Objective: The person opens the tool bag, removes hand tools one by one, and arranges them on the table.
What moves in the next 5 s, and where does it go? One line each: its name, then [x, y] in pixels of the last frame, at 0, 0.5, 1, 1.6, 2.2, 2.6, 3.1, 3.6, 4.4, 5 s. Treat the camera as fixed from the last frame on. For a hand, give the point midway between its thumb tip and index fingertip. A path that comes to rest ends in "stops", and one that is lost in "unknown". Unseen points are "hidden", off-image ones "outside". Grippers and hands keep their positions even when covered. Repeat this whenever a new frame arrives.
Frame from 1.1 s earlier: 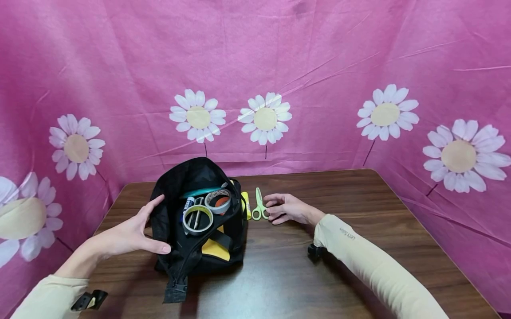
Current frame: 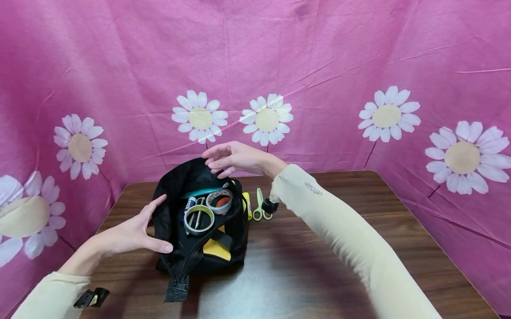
teal utility knife: [204, 191] [204, 191] [204, 191] [204, 191] [204, 191] [201, 191] [200, 191] [198, 191] [189, 205] [189, 207]
right hand: [209, 161] [190, 168] [194, 173] [205, 186] [206, 184] [209, 181] [211, 179] [211, 180] [192, 203] [192, 212]

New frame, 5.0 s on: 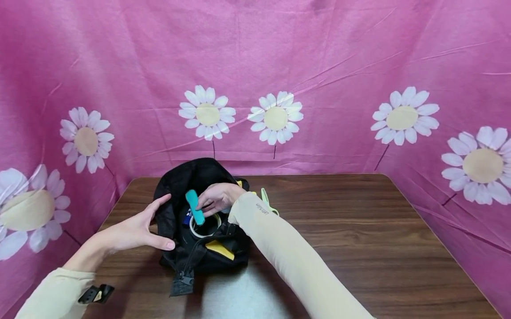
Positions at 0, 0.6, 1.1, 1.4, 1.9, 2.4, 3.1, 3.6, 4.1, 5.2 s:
teal utility knife: [195, 206] [196, 195] [220, 176] [249, 172] [279, 188] [285, 200] [284, 205] stops
right hand: [198, 211] [198, 194] [220, 171] [250, 169] [282, 183] [288, 194] [287, 200] [287, 199] [287, 198] [274, 169]

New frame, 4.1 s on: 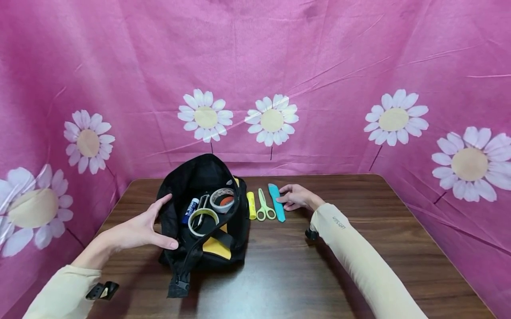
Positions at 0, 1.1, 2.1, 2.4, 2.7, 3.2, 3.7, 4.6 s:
right hand: [283, 198] [270, 169] [188, 191] [186, 204] [193, 210] [200, 209] [203, 204] [200, 211]

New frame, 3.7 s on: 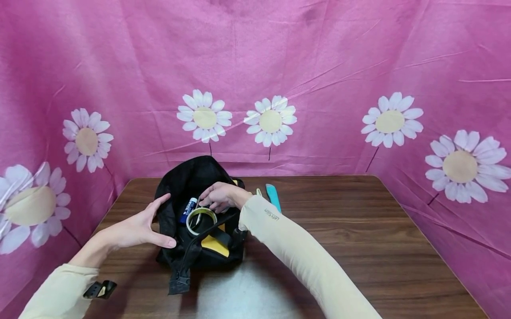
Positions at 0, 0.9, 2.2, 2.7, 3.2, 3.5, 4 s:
white tape roll with yellow core: [201, 222] [194, 224] [191, 229] [190, 219] [188, 212] [189, 211] [189, 208]
right hand: [202, 204] [199, 211] [196, 216] [196, 210] [195, 206] stops

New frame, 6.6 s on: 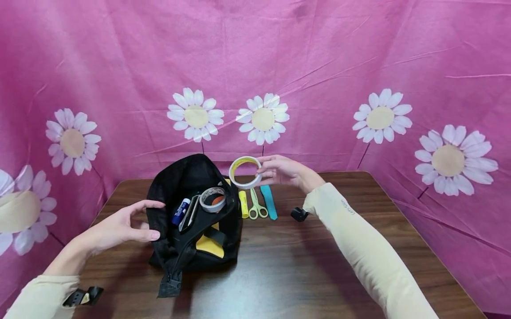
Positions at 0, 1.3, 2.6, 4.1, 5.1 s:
white tape roll with yellow core: [246, 172] [288, 192] [286, 196] stops
right hand: [259, 167] [303, 190] [303, 194] [288, 171] [217, 151]

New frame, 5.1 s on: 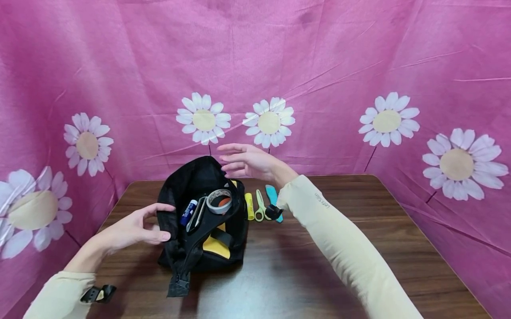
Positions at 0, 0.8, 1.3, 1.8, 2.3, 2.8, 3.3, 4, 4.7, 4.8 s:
right hand: [224, 154] [194, 184] [196, 197] [199, 206] [198, 207] [189, 188] [195, 205] [194, 202] stops

